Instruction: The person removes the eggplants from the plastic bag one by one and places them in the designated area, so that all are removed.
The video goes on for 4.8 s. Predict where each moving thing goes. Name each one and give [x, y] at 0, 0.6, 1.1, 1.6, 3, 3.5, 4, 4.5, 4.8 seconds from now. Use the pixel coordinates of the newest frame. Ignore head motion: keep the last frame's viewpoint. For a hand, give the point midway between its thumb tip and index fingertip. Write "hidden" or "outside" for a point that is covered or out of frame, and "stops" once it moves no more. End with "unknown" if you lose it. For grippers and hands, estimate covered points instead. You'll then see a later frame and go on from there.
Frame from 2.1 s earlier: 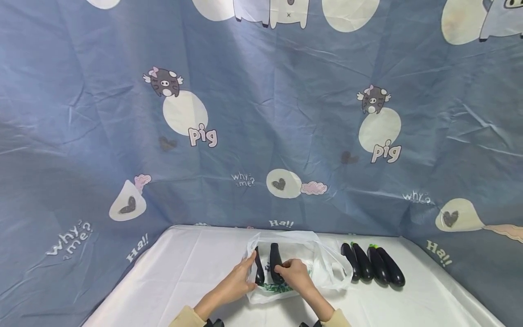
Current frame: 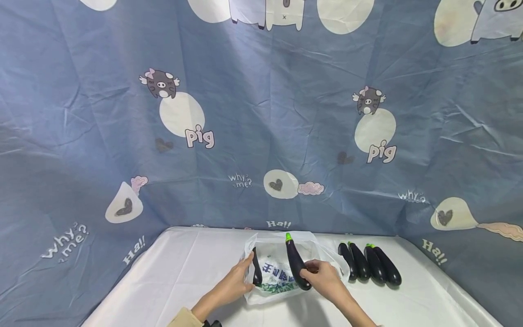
dark purple eggplant: [296, 262] [316, 252] [339, 242] [362, 241] [402, 259] [402, 264] [402, 267] [406, 269] [409, 272]
right hand: [297, 269] [317, 257] [341, 248] [363, 244] [399, 264] [405, 274] [408, 279] [410, 273] [409, 268]

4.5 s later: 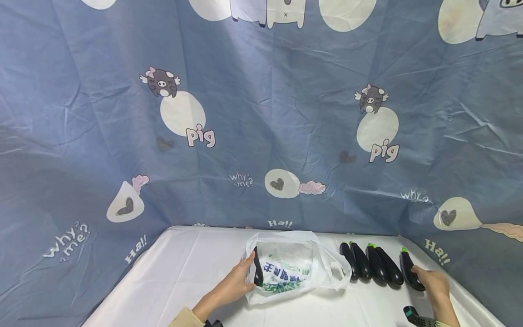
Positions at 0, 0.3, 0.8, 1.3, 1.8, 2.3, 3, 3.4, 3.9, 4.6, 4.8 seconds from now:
dark purple eggplant: [409, 270] [412, 273] [421, 274] [431, 276] stops
right hand: [413, 273] [411, 268] [407, 259] [386, 249] [348, 243] [310, 250] [273, 265] [263, 270] [255, 271] stops

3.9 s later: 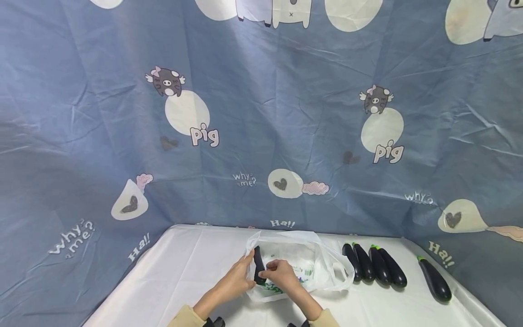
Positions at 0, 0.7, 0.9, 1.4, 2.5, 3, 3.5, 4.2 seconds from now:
dark purple eggplant: [259, 266] [260, 267] [260, 267] [259, 267] [261, 267] [266, 265] [278, 270] [308, 278]
right hand: [258, 271] [256, 275] [257, 275] [254, 274] [259, 273] [267, 274] [281, 280] [311, 290]

